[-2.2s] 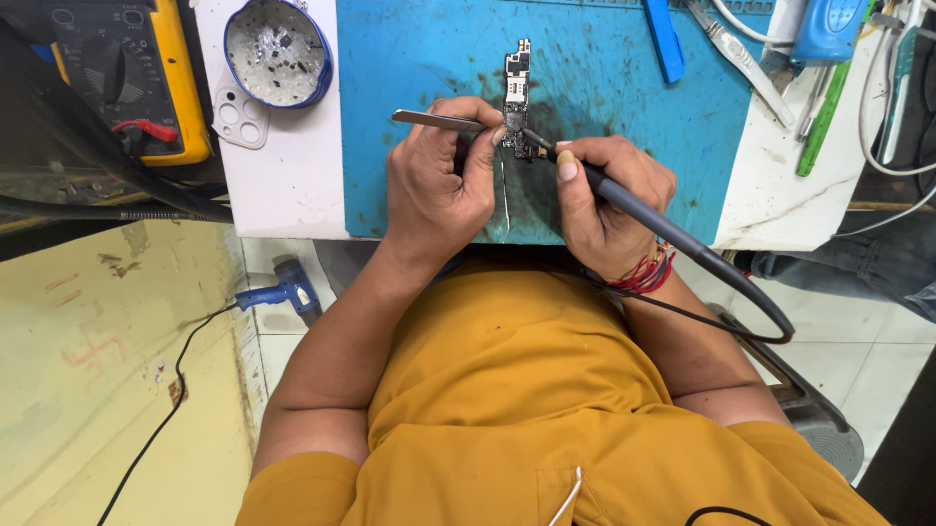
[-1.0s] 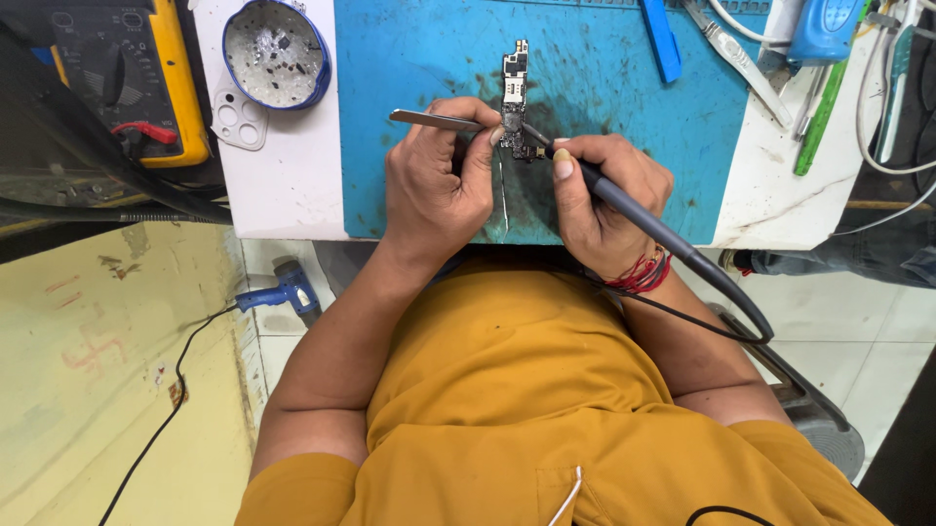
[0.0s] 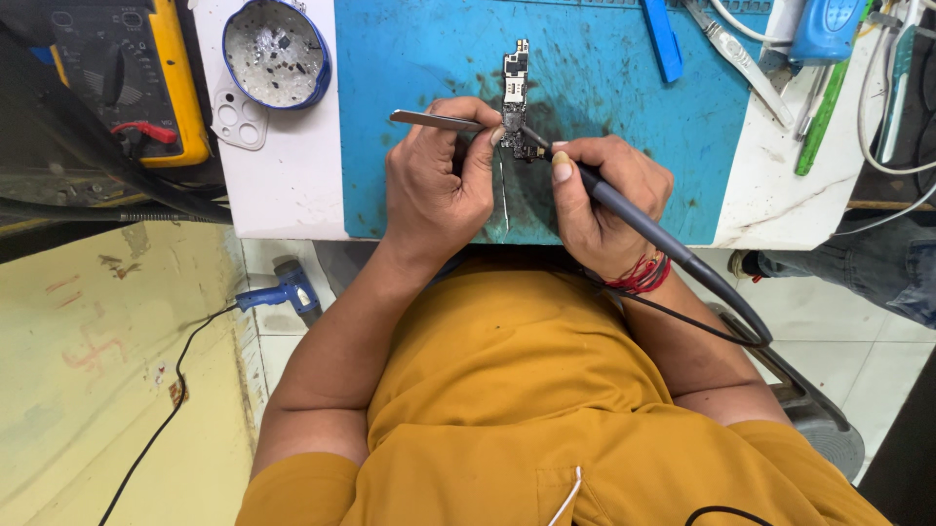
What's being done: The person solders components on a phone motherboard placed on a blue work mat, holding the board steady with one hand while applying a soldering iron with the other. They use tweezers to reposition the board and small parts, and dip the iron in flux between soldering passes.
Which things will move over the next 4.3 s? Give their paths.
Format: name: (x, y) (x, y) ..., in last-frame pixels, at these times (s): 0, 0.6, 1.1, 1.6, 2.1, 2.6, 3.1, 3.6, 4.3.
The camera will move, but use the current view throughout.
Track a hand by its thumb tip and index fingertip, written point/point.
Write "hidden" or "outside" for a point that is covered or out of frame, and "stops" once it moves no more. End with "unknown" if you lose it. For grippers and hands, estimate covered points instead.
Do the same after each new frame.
phone motherboard: (515, 102) (514, 101) (514, 101) (515, 100) (506, 108) (503, 129) (505, 135) stops
dark blue soldering iron: (620, 206) (617, 203) (613, 205) (557, 171) (575, 165) (566, 161) (572, 161) (630, 198) (614, 207)
right hand: (562, 152)/(564, 150) (562, 151)/(563, 149) (562, 151)/(564, 145) (525, 158)/(543, 121) (543, 151)/(561, 115) (551, 142)/(554, 108) (551, 135)/(560, 97) (564, 153)/(572, 140) (548, 159)/(556, 150)

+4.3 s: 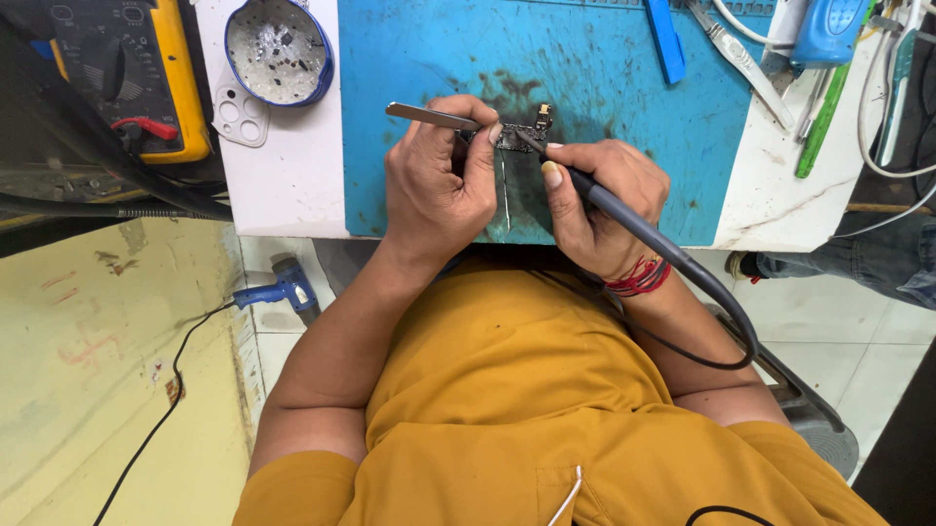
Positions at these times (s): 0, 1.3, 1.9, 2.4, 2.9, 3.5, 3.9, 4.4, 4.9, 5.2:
dark blue soldering iron: (616, 209) (608, 212) (563, 197) (593, 182) (617, 218) (608, 222) (608, 222) (608, 222) (598, 219) (595, 221)
right hand: (549, 160)/(557, 151) (545, 167)/(552, 156) (533, 165)/(532, 138) (546, 157)/(589, 120) (557, 166)/(563, 165) (550, 170)/(555, 164) stops

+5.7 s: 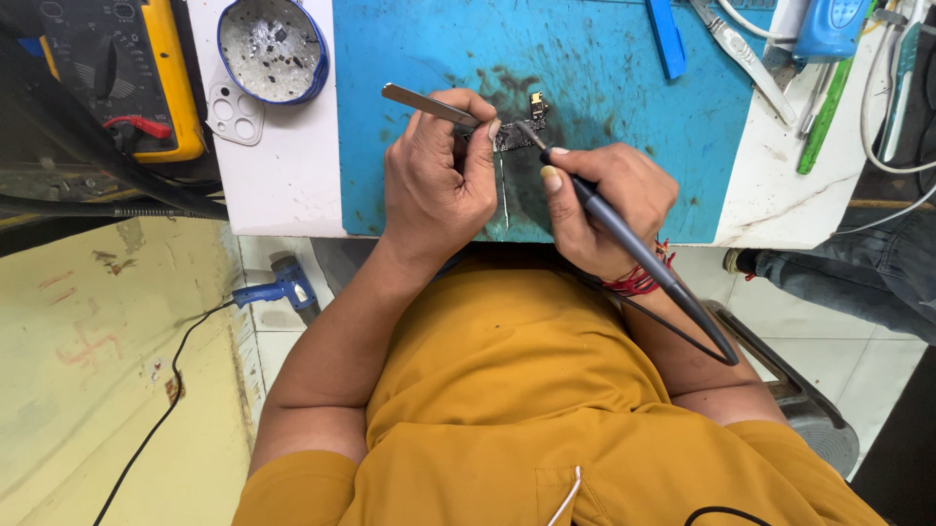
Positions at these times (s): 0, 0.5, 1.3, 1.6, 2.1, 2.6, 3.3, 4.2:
phone motherboard: (506, 136) (511, 140) (502, 160) (508, 158) (507, 158) (507, 154) stops
dark blue soldering iron: (608, 218) (597, 225) (591, 244) (607, 241) (608, 241) (608, 236) (622, 223) (605, 229)
metal tweezers: (437, 108) (421, 116) (414, 134) (435, 124) (432, 131) (441, 130) stops
left hand: (489, 122)/(483, 110) (479, 134)/(481, 120) (477, 146)/(473, 136) (480, 145)/(479, 133) (487, 144)/(480, 133) (487, 141)/(482, 128) stops
right hand: (551, 164)/(560, 155) (543, 177)/(551, 166) (544, 197)/(554, 192) (547, 190)/(553, 183) (548, 188)/(556, 183) (548, 181)/(556, 175) (555, 180)/(566, 171) (543, 182)/(556, 173)

